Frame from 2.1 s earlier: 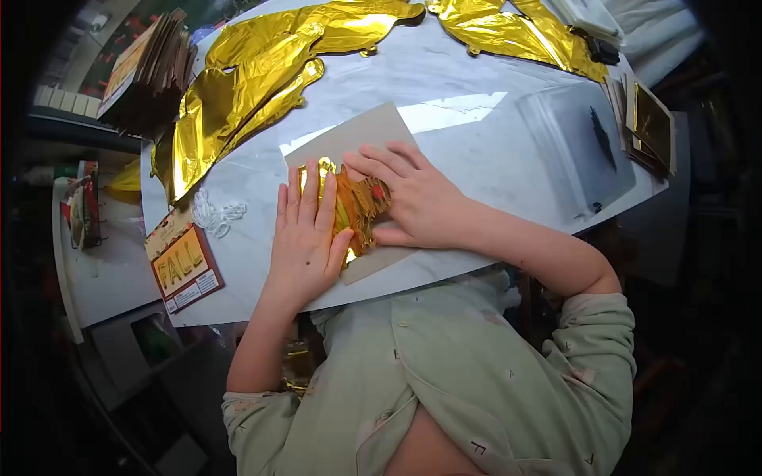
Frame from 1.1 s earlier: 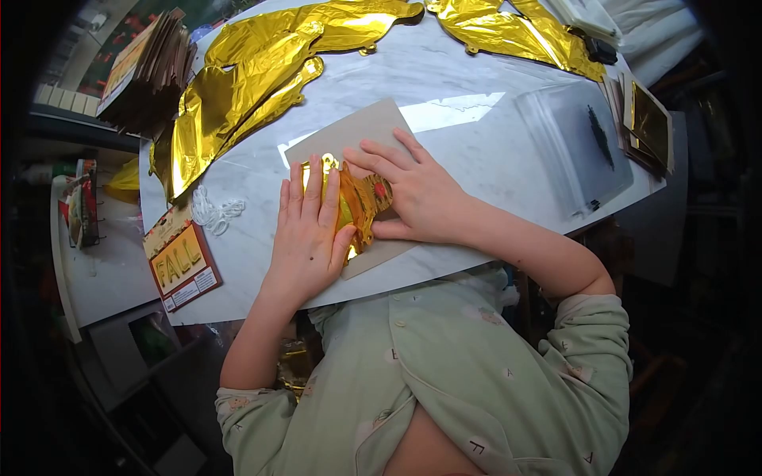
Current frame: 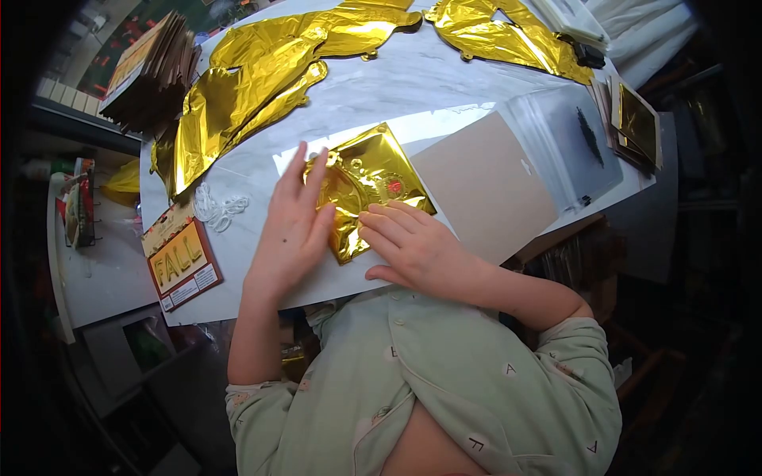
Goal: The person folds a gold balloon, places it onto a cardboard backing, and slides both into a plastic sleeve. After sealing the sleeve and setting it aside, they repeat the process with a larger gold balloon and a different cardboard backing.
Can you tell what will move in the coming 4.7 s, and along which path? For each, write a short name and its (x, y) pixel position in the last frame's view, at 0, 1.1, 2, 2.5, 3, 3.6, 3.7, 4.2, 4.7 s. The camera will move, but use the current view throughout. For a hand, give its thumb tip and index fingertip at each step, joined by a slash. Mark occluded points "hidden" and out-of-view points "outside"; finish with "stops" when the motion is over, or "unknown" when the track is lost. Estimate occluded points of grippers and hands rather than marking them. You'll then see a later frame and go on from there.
folded gold foil balloon: (367, 193) (366, 210) (368, 224) (368, 226) (384, 230) (462, 215) (546, 189) (536, 179) (536, 185)
brown cardboard backing: (485, 193) (485, 193) (485, 193) (485, 193) (485, 193) (485, 193) (485, 193) (402, 203) (404, 202)
small white string bundle: (236, 206) (236, 206) (236, 206) (236, 206) (236, 206) (236, 206) (236, 206) (236, 206) (267, 190)
left hand: (331, 206)/(321, 152) (217, 264)/(260, 157) (273, 212)/(298, 215) (305, 212)/(312, 202) (306, 215)/(325, 210) (371, 193)/(392, 178) (450, 207)/(454, 161) (374, 263)/(379, 229) (283, 196)/(287, 184)
right hand: (371, 280)/(366, 231) (418, 214)/(410, 191) (408, 193)/(397, 199) (410, 193)/(396, 198) (438, 169)/(429, 181) (508, 185)/(500, 165) (586, 182)/(586, 167) (579, 168)/(571, 154) (576, 175)/(570, 160)

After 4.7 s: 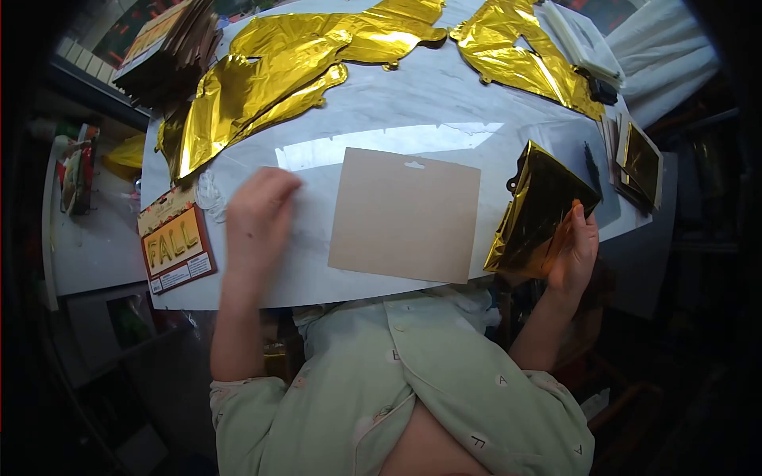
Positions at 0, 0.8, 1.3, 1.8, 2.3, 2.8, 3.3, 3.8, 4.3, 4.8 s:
folded gold foil balloon: (537, 214) (421, 241) (416, 240) (419, 242) (413, 237) (409, 220) (413, 220) (409, 222) (408, 220) (401, 230)
left hand: (290, 195)/(295, 184) (369, 211)/(382, 194) (361, 210)/(373, 201) (361, 214)/(375, 204) (358, 186)/(380, 192) (369, 206)/(339, 157) (389, 238)/(389, 187) unknown
right hand: (577, 209)/(572, 194) (468, 218)/(456, 198) (457, 221)/(445, 203) (484, 200)/(473, 200) (471, 194)/(466, 194) (465, 177)/(458, 173) (462, 182)/(458, 177) (457, 187)/(457, 183) (417, 237)/(428, 182) unknown

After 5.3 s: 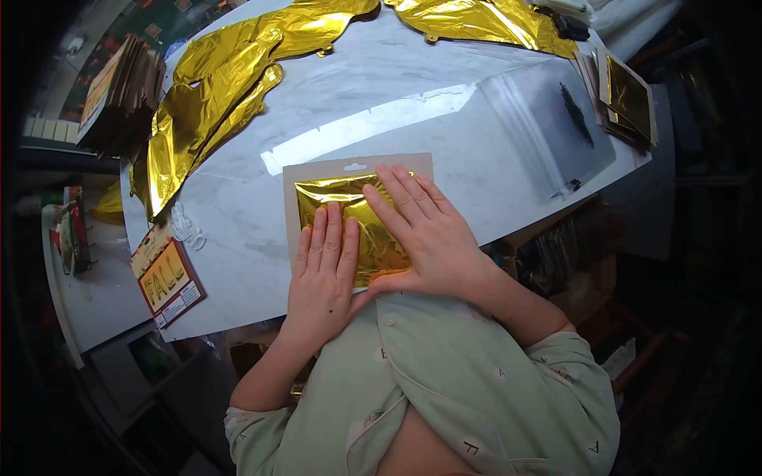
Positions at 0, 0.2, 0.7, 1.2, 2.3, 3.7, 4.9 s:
folded gold foil balloon: (358, 231) (358, 231) (360, 229) (358, 241) (365, 263) (370, 263) hidden
brown cardboard backing: (358, 223) (358, 223) (364, 223) (361, 234) (371, 258) (373, 256) hidden
clear plastic sleeve: hidden hidden (552, 132) (550, 130) (402, 142) (403, 149) (410, 160)
left hand: (376, 286)/(349, 218) (378, 285)/(353, 219) (377, 287)/(354, 219) (358, 293)/(354, 232) (351, 297)/(357, 257) (338, 297)/(369, 262) unknown

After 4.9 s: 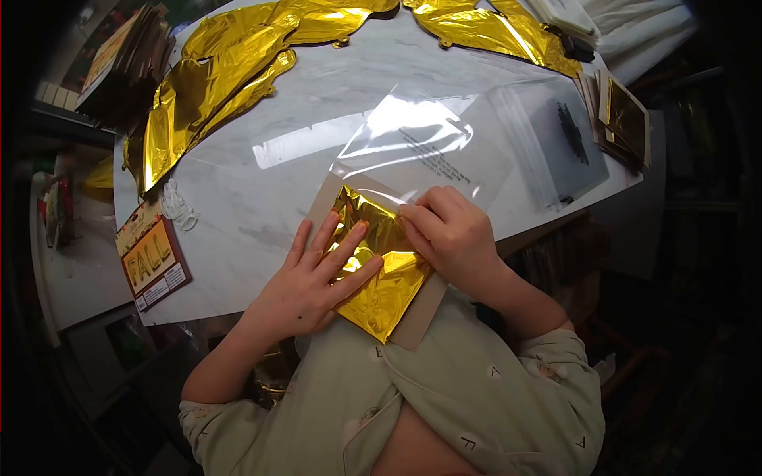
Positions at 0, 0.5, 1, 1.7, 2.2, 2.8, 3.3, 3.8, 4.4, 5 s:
folded gold foil balloon: hidden (374, 263) (373, 262) (377, 254) (384, 240) (386, 230) (410, 200) (405, 200) (395, 198) (396, 201)
brown cardboard backing: hidden (379, 256) (378, 256) (381, 248) (388, 235) (391, 226) (416, 195) (410, 195) (398, 192) (398, 195)
clear plastic sleeve: (417, 157) (421, 167) (418, 161) (416, 160) (419, 161) (429, 154) (421, 173) (411, 187) (398, 189) (399, 190)
right hand: (413, 223)/(407, 209) (416, 222)/(412, 213) (394, 225)/(375, 194) (383, 219)/(359, 192) (399, 193)/(374, 152) (402, 193)/(375, 152) (394, 218)/(364, 185) (392, 235)/(358, 200) (372, 119)/(383, 125) (417, 128)/(421, 133)

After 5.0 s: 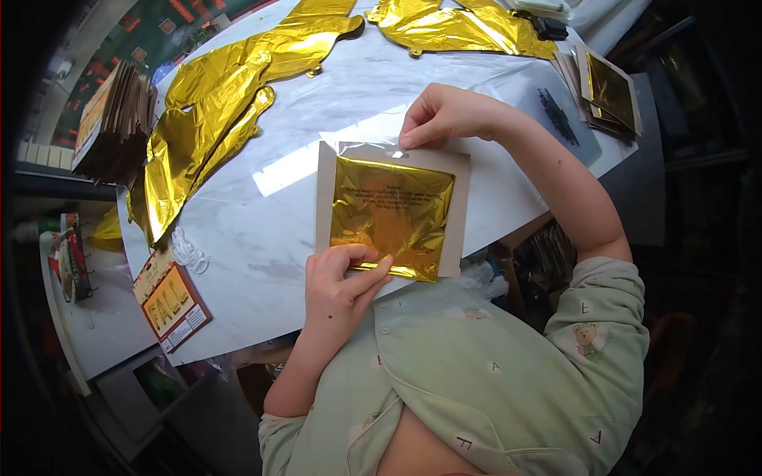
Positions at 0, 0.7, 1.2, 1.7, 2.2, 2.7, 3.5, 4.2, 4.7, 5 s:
folded gold foil balloon: (391, 219) (377, 211) (376, 209) (368, 204) (342, 209) (337, 212) (324, 222) (313, 230) (312, 232) hidden
brown cardboard backing: (392, 213) (380, 206) (377, 204) (369, 202) (342, 205) (336, 207) (321, 217) (310, 226) (309, 227) hidden
clear plastic sleeve: (392, 208) (380, 204) (377, 205) (369, 203) (342, 205) (336, 207) (322, 216) (310, 223) (310, 224) hidden
left hand: (386, 277)/(389, 262) (380, 272)/(384, 257) (380, 288)/(385, 274) (384, 299)/(386, 276) (383, 302)/(387, 277) (331, 290)/(330, 258) unknown
right hand: (399, 145)/(405, 148) (404, 142)/(405, 129) (415, 266)/(428, 262) (405, 264)/(407, 259) (400, 247)/(400, 239) (406, 245)/(404, 230) (464, 86)/(466, 78) (483, 60)/(486, 58) (436, 187)/(428, 182) (431, 198)/(424, 193)

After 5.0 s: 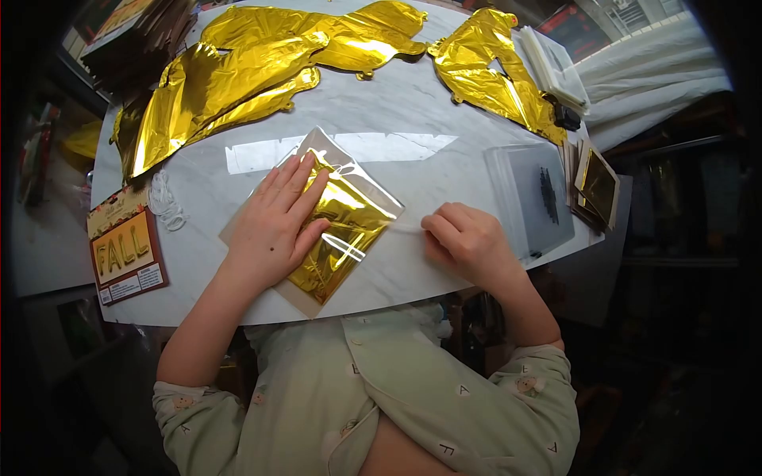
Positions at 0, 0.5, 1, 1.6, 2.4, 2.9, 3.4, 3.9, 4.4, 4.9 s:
folded gold foil balloon: hidden hidden hidden hidden hidden (323, 245) (335, 257) (337, 260) (339, 260) (342, 256)
brown cardboard backing: hidden hidden hidden hidden hidden (321, 240) (334, 252) (337, 256) (338, 255) (345, 252)
clear plastic sleeve: hidden hidden hidden hidden hidden (323, 238) (334, 251) (337, 255) (338, 254) (345, 252)
thin translucent straw: (408, 230) (398, 217) hidden hidden hidden hidden hidden hidden hidden hidden
right hand: (436, 234)/(435, 228) (422, 224)/(426, 222) (401, 224)/(400, 209) (430, 248)/(428, 239) (428, 282)/(423, 271) (458, 319)/(464, 290) (400, 310)/(389, 273) (401, 298)/(407, 288) (406, 283)/(412, 282) (365, 307)/(346, 282)

